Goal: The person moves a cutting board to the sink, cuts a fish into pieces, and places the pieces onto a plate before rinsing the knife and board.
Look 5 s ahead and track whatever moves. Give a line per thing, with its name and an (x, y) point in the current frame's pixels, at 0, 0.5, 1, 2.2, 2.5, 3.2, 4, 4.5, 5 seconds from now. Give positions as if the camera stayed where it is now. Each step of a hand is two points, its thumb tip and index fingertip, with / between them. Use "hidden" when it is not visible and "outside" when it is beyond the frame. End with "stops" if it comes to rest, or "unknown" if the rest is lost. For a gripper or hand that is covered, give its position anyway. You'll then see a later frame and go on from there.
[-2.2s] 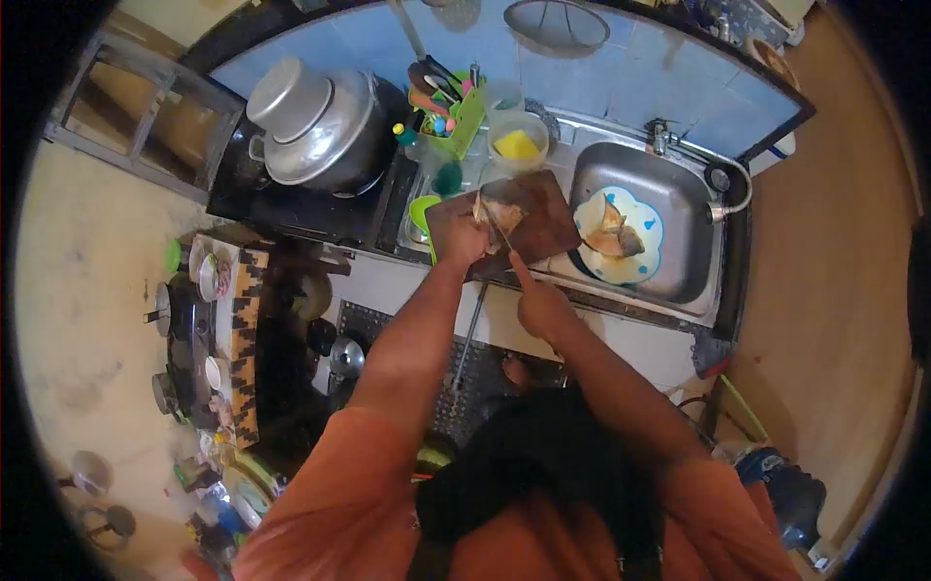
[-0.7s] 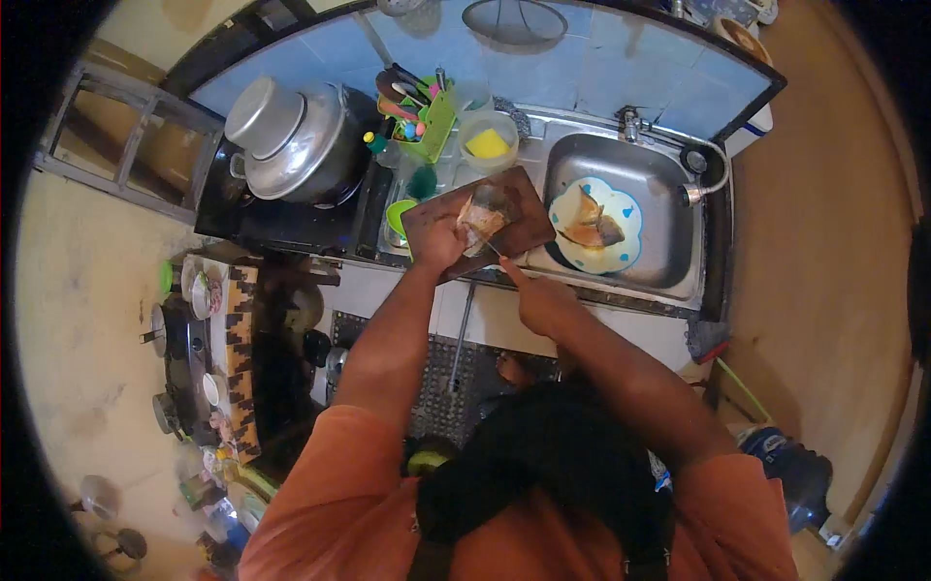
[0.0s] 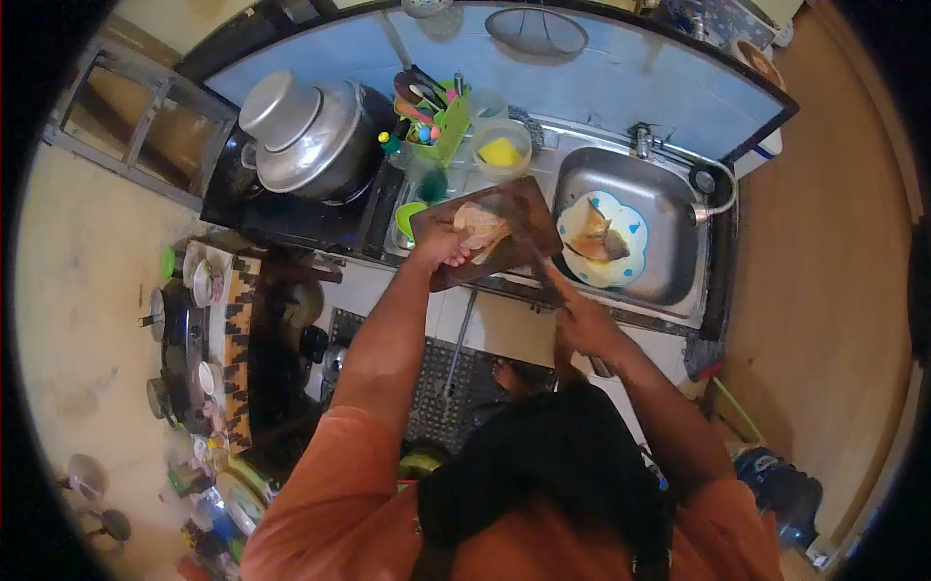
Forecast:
large kitchen knife: (544, 264) (700, 313) (701, 286) (709, 238) (646, 244) (708, 228) stops
fish piece with gray skin: (610, 240) (610, 240) (604, 227) (545, 182) (523, 192) (532, 190) (507, 186) (514, 184) (426, 184)
yellowish fish tail piece: (586, 247) (586, 247) (585, 243) (572, 218) (558, 227) (562, 237) (546, 229) stops
left hand: (470, 226)/(467, 240) (549, 235)/(549, 222) (614, 255)/(621, 234) (549, 192)/(558, 187) (526, 202)/(542, 199) (541, 204)/(555, 202) (517, 196)/(527, 198) (525, 195)/(521, 183) (444, 194)/(436, 183)
right hand: (564, 318)/(553, 273) (684, 344)/(704, 302) (687, 350)/(703, 311) (688, 301)/(695, 253) (656, 284)/(641, 251) (587, 235)/(584, 213) (556, 225)/(558, 226) (545, 219)/(552, 234) (543, 215)/(537, 223)

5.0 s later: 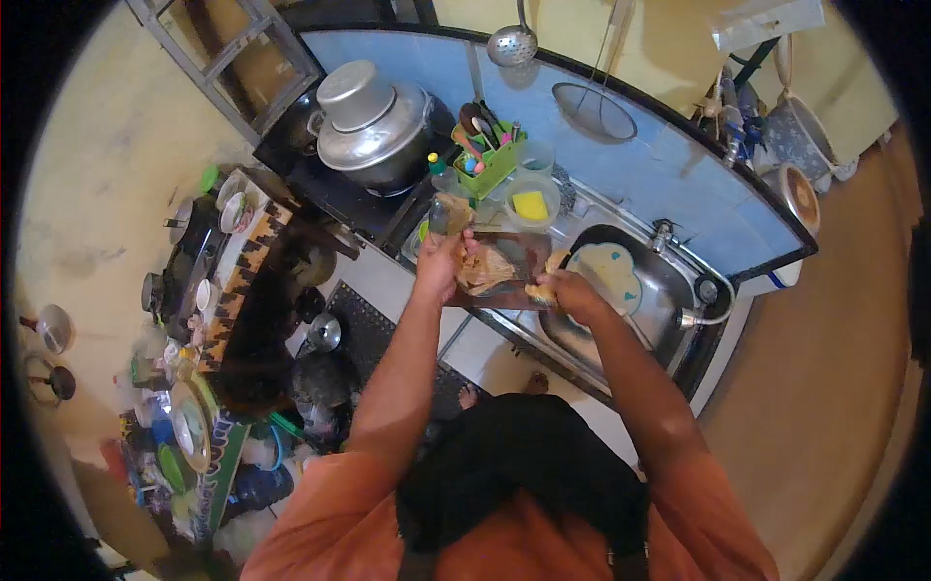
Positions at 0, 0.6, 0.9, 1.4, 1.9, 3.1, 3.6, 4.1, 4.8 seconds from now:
fish piece with gray skin: (451, 215) (463, 242) (481, 236) (494, 256) (528, 248) (533, 247) (525, 249) (527, 231) (530, 247)
yellowish fish tail piece: (544, 286) (487, 281) stops
left hand: (462, 229)/(460, 217) (449, 240)/(469, 236) (479, 238)/(485, 241) (479, 260)/(483, 268) (498, 251)/(503, 248) (517, 262)/(506, 251) (506, 251)/(498, 251) (492, 240)/(488, 244) (488, 243)/(478, 251)
right hand: (541, 275)/(535, 279) (501, 237)/(510, 204) (496, 231)/(497, 195) (508, 267)/(520, 212) (522, 259)/(528, 233) (525, 245)/(526, 227) (515, 235)/(522, 220) (528, 204)/(535, 197) (542, 222)/(555, 222)

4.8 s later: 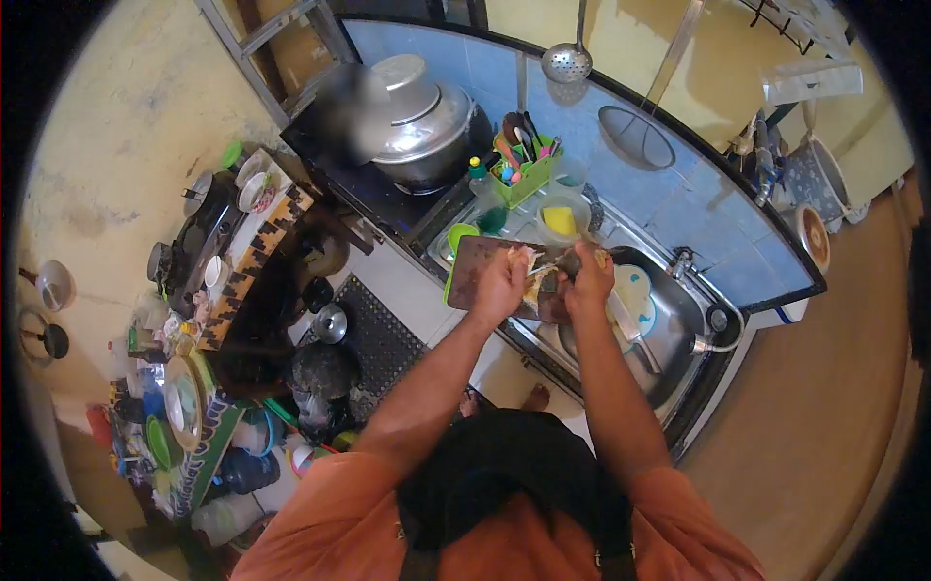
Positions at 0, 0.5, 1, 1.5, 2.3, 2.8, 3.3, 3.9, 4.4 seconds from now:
fish piece with gray skin: (566, 261) (572, 256) (569, 249) (561, 215) (568, 208) (562, 208) (561, 210) (516, 272) (513, 276)
left hand: (527, 253)/(515, 259) (546, 263)/(550, 265) (550, 271)/(553, 272) (550, 247)/(544, 259) (546, 228)/(528, 227) (555, 230)/(539, 229) (547, 256)/(530, 262) (490, 250)/(490, 259) (488, 264)/(483, 255)
right hand: (580, 238)/(591, 240) (585, 229)/(592, 227) (564, 229)/(566, 223) (541, 207)/(555, 196) (560, 185)/(566, 169) (558, 198)/(561, 181) (555, 179)/(565, 174) (545, 237)/(548, 234) (531, 272)/(535, 260)

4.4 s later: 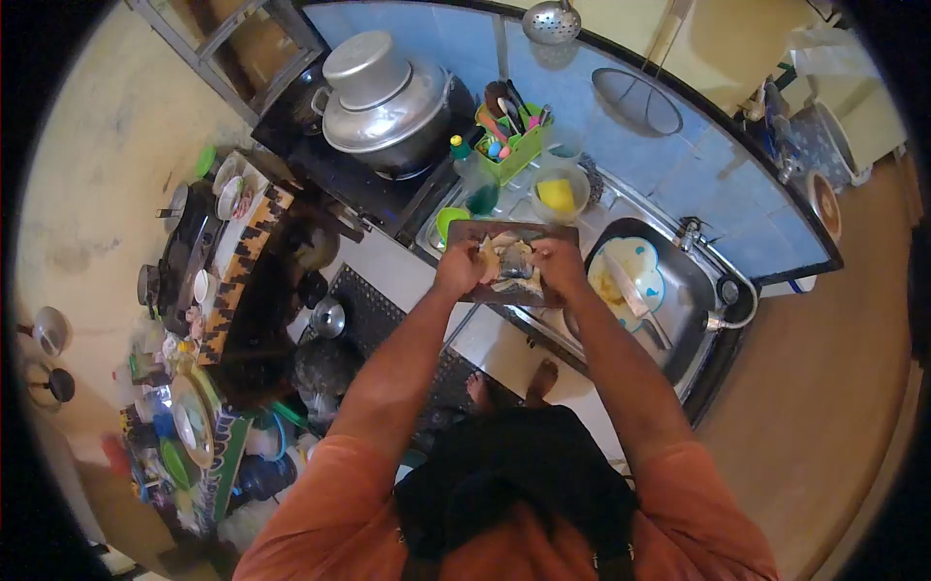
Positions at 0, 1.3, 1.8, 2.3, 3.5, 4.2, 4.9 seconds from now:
large kitchen knife: (636, 301) (645, 294) (602, 276) (533, 230) (611, 271) (581, 264) (560, 264)
left hand: (482, 250)/(475, 241) (537, 264)/(535, 241) (526, 270)/(526, 247) (519, 296)/(516, 260) (496, 287)/(483, 258) (388, 344)/(368, 326) (369, 360)/(353, 343)
right hand: (530, 255)/(532, 242) (654, 323)/(655, 313) (619, 303)/(619, 280) (557, 233)/(542, 217) (612, 292)/(620, 267) (562, 282)/(589, 264) (541, 284)/(565, 262)

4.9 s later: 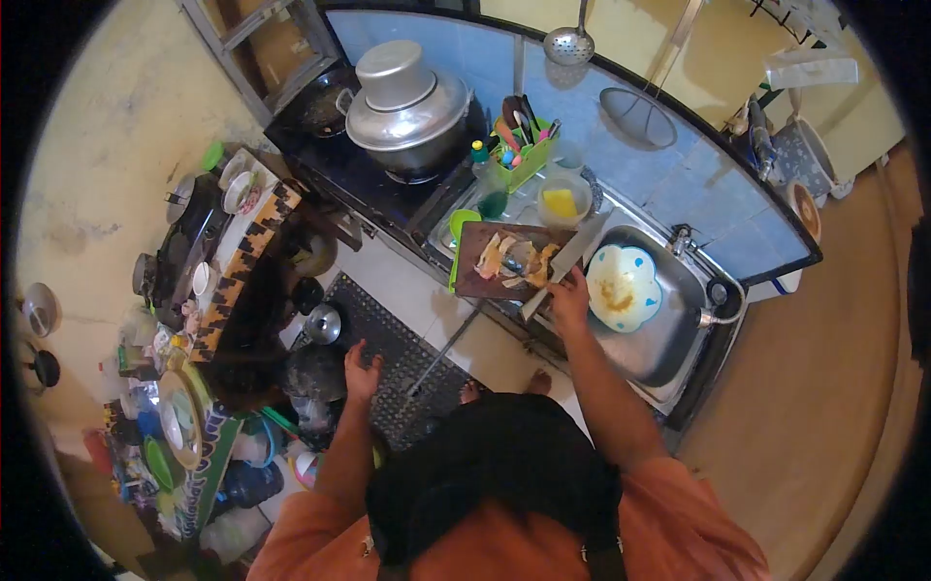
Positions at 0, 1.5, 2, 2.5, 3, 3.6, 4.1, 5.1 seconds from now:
large kitchen knife: (564, 264) (569, 261) (582, 258) stops
white scalloped plate with blue hearts: (623, 288) (623, 288) (625, 286) (620, 288) (617, 295) (635, 321) (623, 320) (633, 307)
yellowish fish tail piece: (538, 270) (538, 270) (538, 270) (538, 270) (538, 270) (539, 269) (540, 266) (552, 244)
left hand: (377, 354)/(362, 337) (395, 379)/(377, 364) (402, 372)/(383, 355) (411, 369)/(392, 353) (517, 288)/(509, 260) (531, 285)/(547, 252) (530, 282)/(542, 255) (544, 262)/(554, 250)
right hand: (549, 281)/(570, 262) (553, 271)/(570, 263) (613, 299)/(620, 295) (635, 324)/(634, 332) (630, 328)/(630, 330) (658, 354)/(655, 354) (643, 358)/(640, 358) (657, 340)/(654, 343)

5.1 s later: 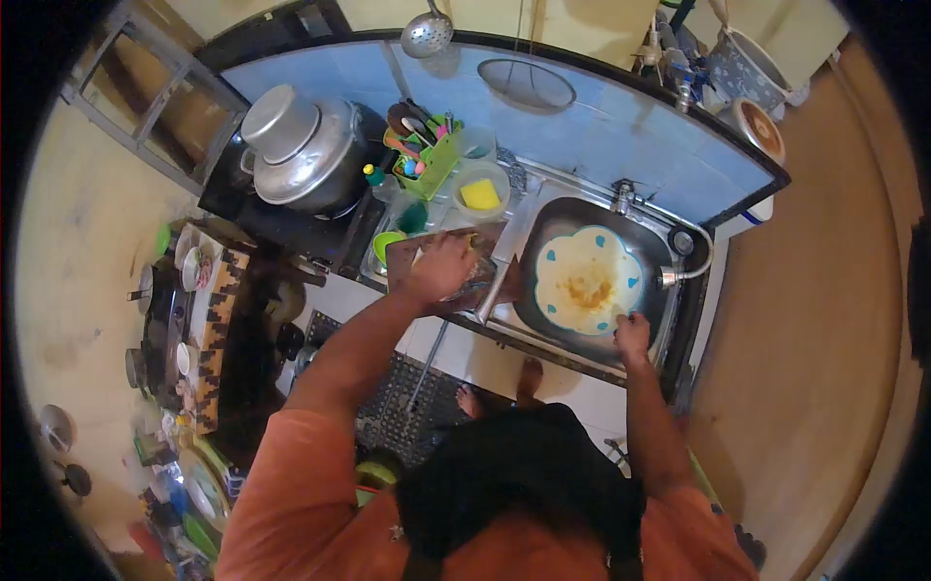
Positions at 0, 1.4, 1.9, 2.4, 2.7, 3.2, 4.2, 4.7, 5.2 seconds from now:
large pale fish piece: hidden (456, 266) (456, 266) (453, 269) (459, 265) (461, 259) (479, 251) (487, 275) (483, 300)
fish piece with gray skin: hidden (454, 257) (580, 297) stops
yellowish fish tail piece: (465, 250) (590, 294) (590, 294) (590, 294) (590, 294) (590, 294) (590, 294) (590, 294) hidden
left hand: (465, 268)/(474, 253) (480, 267)/(469, 243) (559, 287)/(567, 267) (470, 290)/(467, 249) (462, 280)/(460, 239) (459, 265)/(456, 229) (467, 244)/(466, 234) (479, 263)/(478, 248) (494, 268)/(498, 244)
right hand: (620, 313)/(618, 316) (613, 312)/(613, 316) (613, 319)/(613, 322) (617, 323)/(618, 327) (617, 326)/(617, 329) (621, 329)/(622, 330) (620, 320)/(621, 318) (612, 312)/(620, 312) (517, 273)/(523, 249)

